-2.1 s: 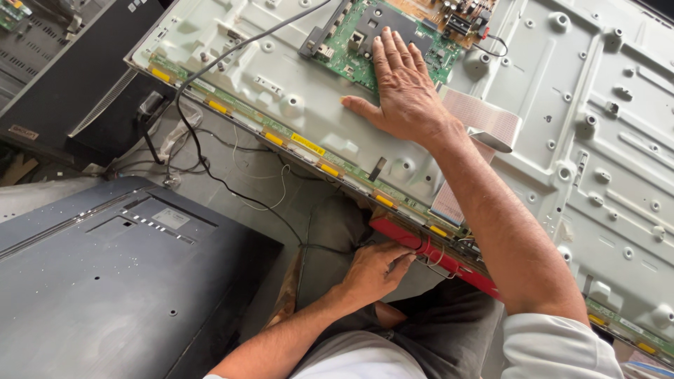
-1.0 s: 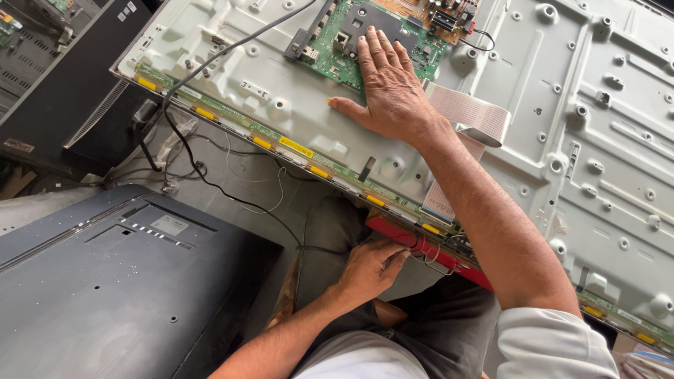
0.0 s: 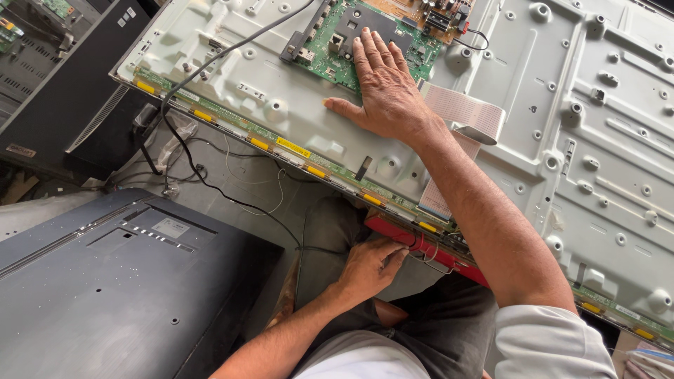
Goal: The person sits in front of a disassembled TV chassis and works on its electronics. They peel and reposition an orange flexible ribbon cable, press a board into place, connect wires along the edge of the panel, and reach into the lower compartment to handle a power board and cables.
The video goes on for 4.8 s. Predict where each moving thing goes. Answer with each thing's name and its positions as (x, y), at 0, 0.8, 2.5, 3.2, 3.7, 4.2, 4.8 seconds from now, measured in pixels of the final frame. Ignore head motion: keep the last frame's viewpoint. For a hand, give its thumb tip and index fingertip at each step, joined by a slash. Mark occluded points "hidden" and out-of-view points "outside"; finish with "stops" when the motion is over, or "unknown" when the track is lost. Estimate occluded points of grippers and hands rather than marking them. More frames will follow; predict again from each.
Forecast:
left hand: (404, 254)/(407, 247) (407, 256)/(410, 249) (401, 251)/(403, 244) (405, 232)/(409, 231) (363, 178)/(374, 185) (296, 170)/(319, 169) (328, 168)/(341, 176)
right hand: (327, 105)/(358, 39) (468, 46)/(474, 31) (462, 51)/(468, 35) (458, 46)/(464, 37) unknown

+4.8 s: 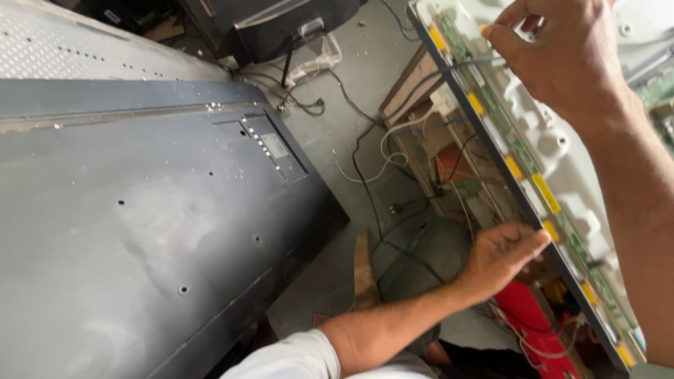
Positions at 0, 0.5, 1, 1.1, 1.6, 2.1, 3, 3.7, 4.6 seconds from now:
left hand: (540, 240)/(541, 253) (542, 247)/(545, 262) (538, 253)/(543, 265) (538, 254)/(542, 268) (537, 256)/(541, 272) (536, 258)/(541, 272) (538, 259)/(542, 276) stops
right hand: (495, 35)/(507, 34) (472, 15)/(492, 9) unknown

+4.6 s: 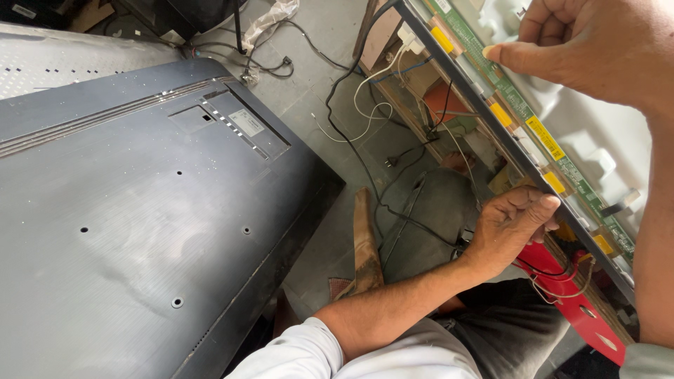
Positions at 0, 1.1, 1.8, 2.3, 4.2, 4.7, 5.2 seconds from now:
left hand: (549, 204)/(555, 218) (549, 207)/(556, 219) (549, 206)/(555, 220) (549, 205)/(557, 219) (533, 207)/(533, 210) (471, 107)/(451, 87) (480, 105)/(467, 75)

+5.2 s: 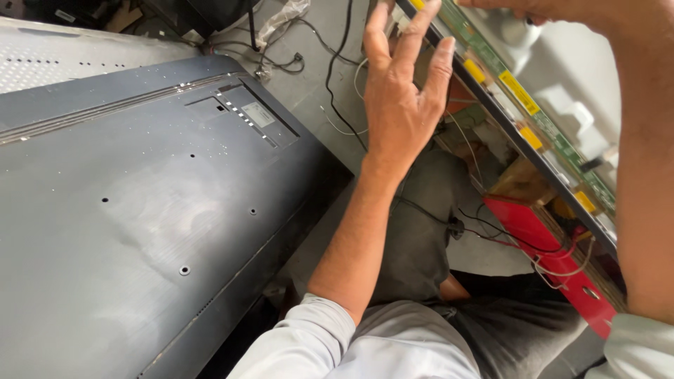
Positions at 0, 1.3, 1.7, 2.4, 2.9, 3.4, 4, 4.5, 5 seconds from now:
left hand: (450, 45)/(435, 14) (447, 41)/(432, 4) (448, 43)/(433, 6) (453, 45)/(415, 12) (457, 51)/(404, 10) stops
right hand: (476, 6)/(484, 2) (471, 20)/(509, 19) (475, 22)/(517, 23) (467, 11)/(512, 13) (466, 3)/(516, 13) (464, 4)/(519, 9) (466, 4)/(523, 11) (470, 13)/(519, 12) (479, 29)/(518, 9)

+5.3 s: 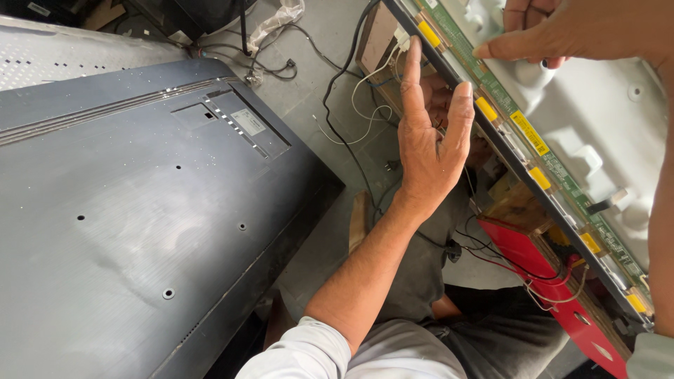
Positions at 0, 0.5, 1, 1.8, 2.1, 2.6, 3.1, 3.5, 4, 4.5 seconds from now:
right hand: (482, 62)/(524, 50) (480, 60)/(524, 47) (485, 56)/(529, 45) (476, 39)/(530, 46) (477, 44)/(526, 42) (482, 44)/(520, 46) (478, 45)/(523, 41) (475, 39)/(521, 39) (488, 59)/(528, 44) (483, 39)/(527, 40)

